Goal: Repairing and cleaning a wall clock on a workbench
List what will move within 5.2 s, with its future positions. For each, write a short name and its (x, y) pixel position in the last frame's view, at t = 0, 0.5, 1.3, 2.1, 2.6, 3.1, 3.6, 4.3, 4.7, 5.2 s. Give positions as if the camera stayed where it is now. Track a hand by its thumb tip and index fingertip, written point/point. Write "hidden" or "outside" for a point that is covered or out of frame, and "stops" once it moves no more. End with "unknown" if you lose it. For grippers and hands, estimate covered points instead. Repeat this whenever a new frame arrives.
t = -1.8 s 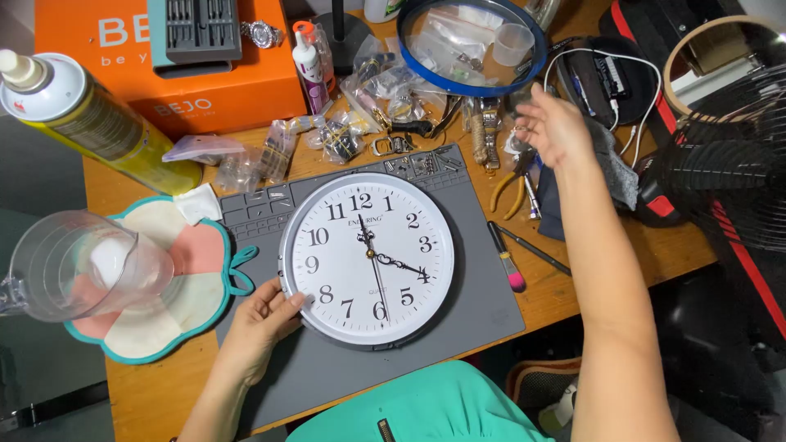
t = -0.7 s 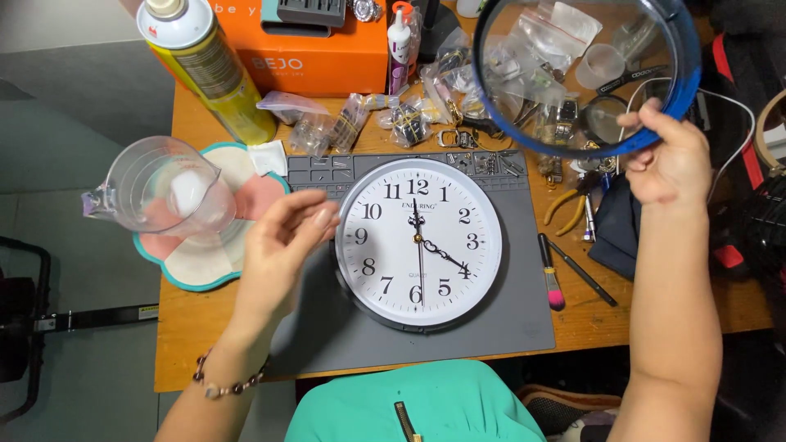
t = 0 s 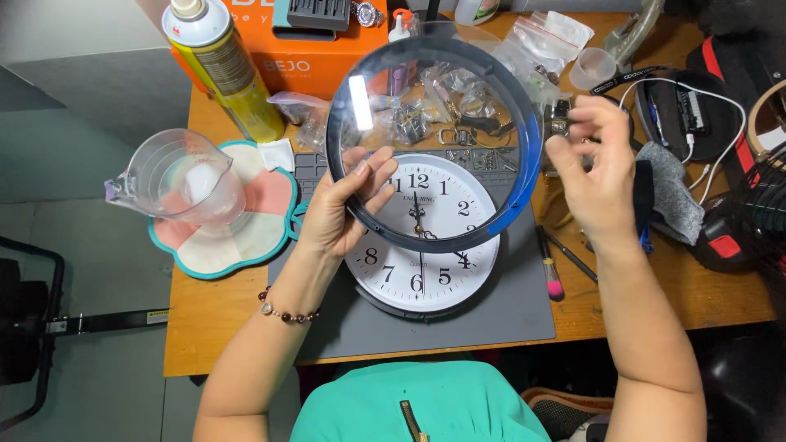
blue clock frame ring: (435, 144) (530, 81) (500, 90) stops
clear glass clock cover: (445, 130) (566, 75) (542, 122) (428, 136) (419, 154) (410, 143) (400, 143) (404, 144) (401, 131) (403, 143)
dark navy cleaning cloth: (641, 196) (641, 196) (641, 196) (633, 205) (355, 179) (384, 58) (437, 45) (332, 163) (420, 169) (359, 183)
left hand: (367, 167)/(365, 154) (440, 90)/(440, 85) (423, 83)/(442, 89) (327, 159)/(367, 135) (322, 177)/(367, 153) (314, 174)/(354, 144) (304, 170)/(335, 140) (279, 176)/(343, 140) (285, 167)/(329, 137) (284, 160)/(350, 143)
right hand: (553, 135)/(574, 114) (674, 63)/(648, 90) (670, 113)/(658, 136) (641, 201)/(653, 195) (356, 200)/(340, 170) (402, 89)/(389, 41) (460, 75)/(451, 24) (346, 181)/(317, 156) (443, 193)/(416, 161) (353, 216)/(331, 183)

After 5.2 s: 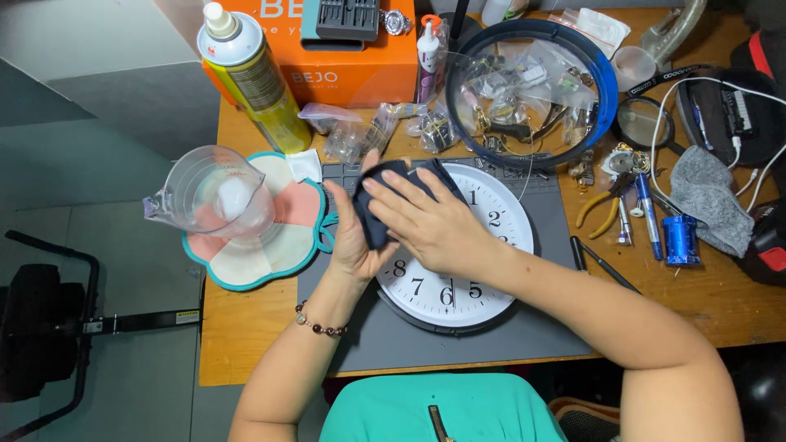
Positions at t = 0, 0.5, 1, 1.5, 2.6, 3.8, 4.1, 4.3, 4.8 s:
clear glass clock cover: (436, 153) (438, 148) (434, 154) (450, 195) (422, 176) (403, 153) (404, 159) (397, 145) (422, 157)
dark navy cleaning cloth: (395, 199) (375, 143) (538, 103) (480, 247) (363, 199) (446, 113) (363, 227) (373, 120) (666, 137)
left hand: (316, 174)/(382, 155) (333, 189)/(373, 166) (328, 182)/(366, 152) (276, 204)/(376, 147) (298, 201)/(360, 157) (293, 183)/(328, 139) (289, 192)/(339, 141) (284, 186)/(320, 138) (302, 180)/(350, 140)
right hand: (387, 230)/(365, 197) (377, 177)/(364, 134) (534, 129)/(548, 84) (455, 306)/(442, 290) (356, 232)/(336, 193) (456, 152)/(443, 98) (358, 251)/(341, 219) (373, 152)/(370, 100) (680, 145)/(683, 119)

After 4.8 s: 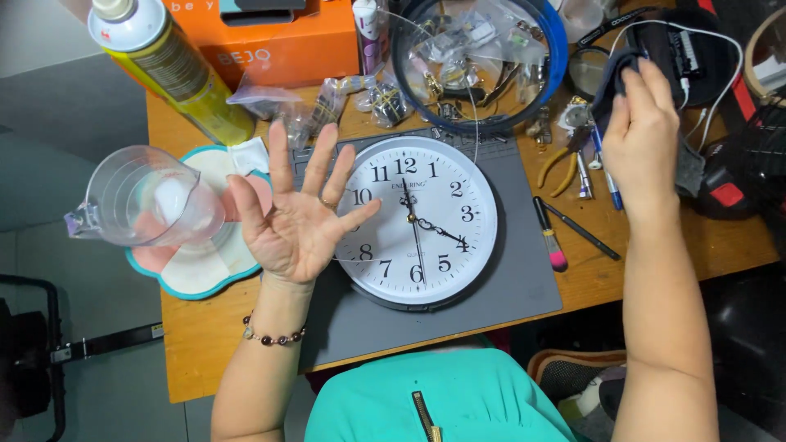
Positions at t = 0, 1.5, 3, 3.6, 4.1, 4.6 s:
clear glass clock cover: (362, 138) (415, 207) (413, 216) stops
dark navy cleaning cloth: (614, 88) (615, 144) stops
left hand: (232, 177)/(280, 128) (323, 199)/(325, 203) (326, 195)/(326, 191) (327, 202)/(323, 175) (330, 238)/(322, 201) (332, 235)/(323, 197)
right hand: (625, 96)/(626, 68) (489, 213)/(493, 191) (485, 217)/(491, 201) (495, 220)/(494, 201) (487, 233)/(493, 198) (526, 211)/(525, 193)

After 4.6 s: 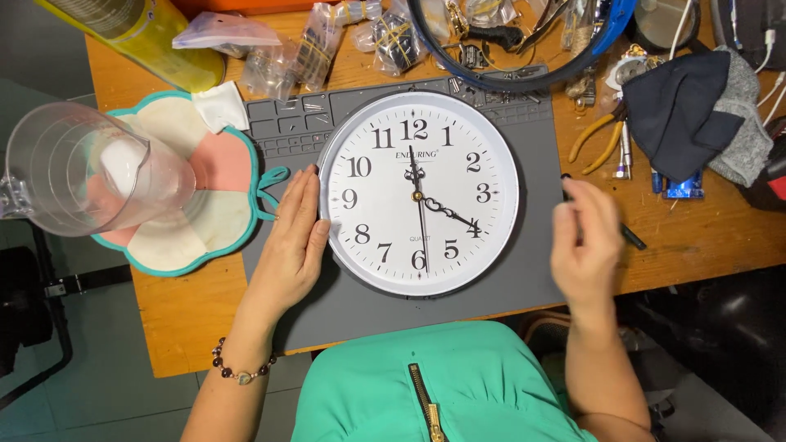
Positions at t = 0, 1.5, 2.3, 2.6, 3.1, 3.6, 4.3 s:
pink-tipped brush: (566, 184) (298, 211) (370, 286) (387, 293) (457, 152) (500, 31) (588, 243)
left hand: (326, 222)/(316, 174) (362, 291)/(313, 185) (357, 286)/(309, 188) (360, 287)/(312, 185) (360, 283)/(321, 189) stops
right hand: (563, 205)/(564, 180) (305, 201)/(302, 193) (377, 289)/(385, 282) (390, 302)/(401, 297) (457, 158)/(453, 144) (496, 19)/(502, 17) (595, 244)/(585, 229)

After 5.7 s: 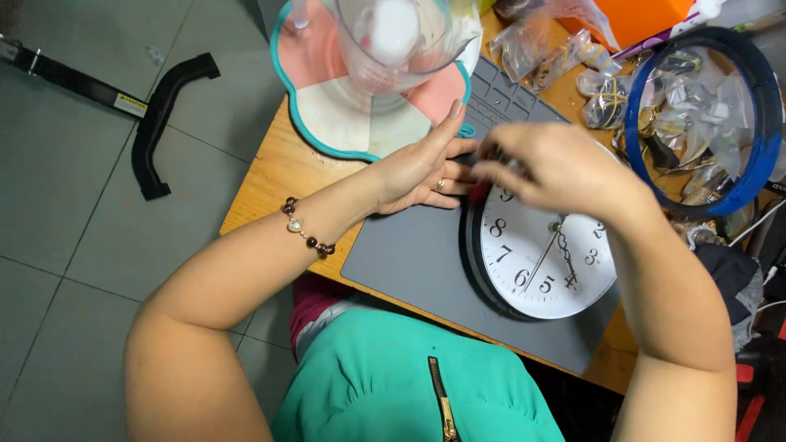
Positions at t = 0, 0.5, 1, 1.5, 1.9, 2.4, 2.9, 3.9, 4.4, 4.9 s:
blue clock frame ring: (704, 123) (704, 123) (704, 123) (704, 123) (704, 123) (719, 124) (753, 225) (584, 236) (572, 227) (597, 225)
pink-tipped brush: (488, 172) (648, 96) outside outside outside (779, 309) stops
left hand: (453, 104)/(483, 142) (485, 109)/(494, 141) (499, 139)/(501, 164) (498, 136)/(507, 167) (496, 145)/(497, 166) (497, 152)/(495, 165) (524, 174)/(535, 138) (527, 196)/(524, 165) (527, 180)/(514, 161) (522, 159)/(521, 146)
right hand: (478, 173)/(484, 160) (570, 90)/(578, 100) (712, 201)/(712, 216) (719, 319)/(738, 310) (705, 312)/(716, 291) (690, 193)/(683, 198) (740, 303)/(765, 287) (675, 263)/(666, 245) (657, 250)/(654, 282) (712, 258)/(700, 271)

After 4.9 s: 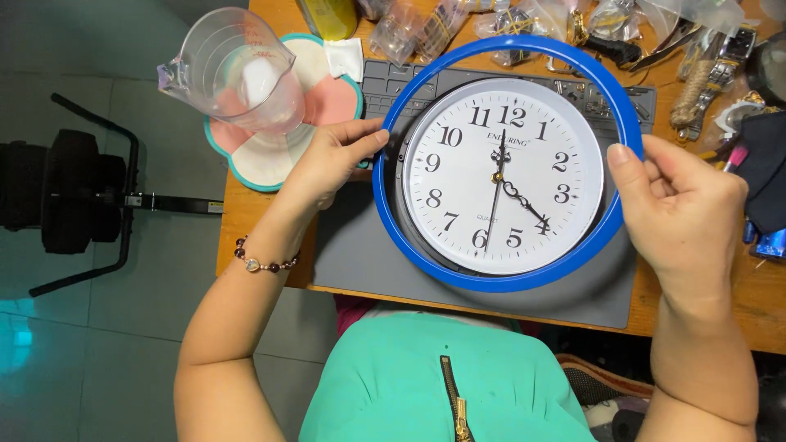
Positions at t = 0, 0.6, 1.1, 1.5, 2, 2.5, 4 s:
blue clock frame ring: (508, 163) (519, 172) (579, 136) (529, 139) (530, 165) (530, 177) (506, 169)
left hand: (387, 135)/(398, 124) (387, 145)/(401, 139) (401, 101)/(413, 67) (374, 162)/(383, 117) (395, 151)/(409, 129) (395, 159)/(408, 135) (406, 157)/(400, 132)
right hand: (619, 150)/(624, 170) (594, 230)/(621, 122) (663, 237)/(712, 184) (580, 272)/(637, 226) (576, 282)/(597, 265) (595, 283)/(616, 266) (601, 230)/(585, 239)

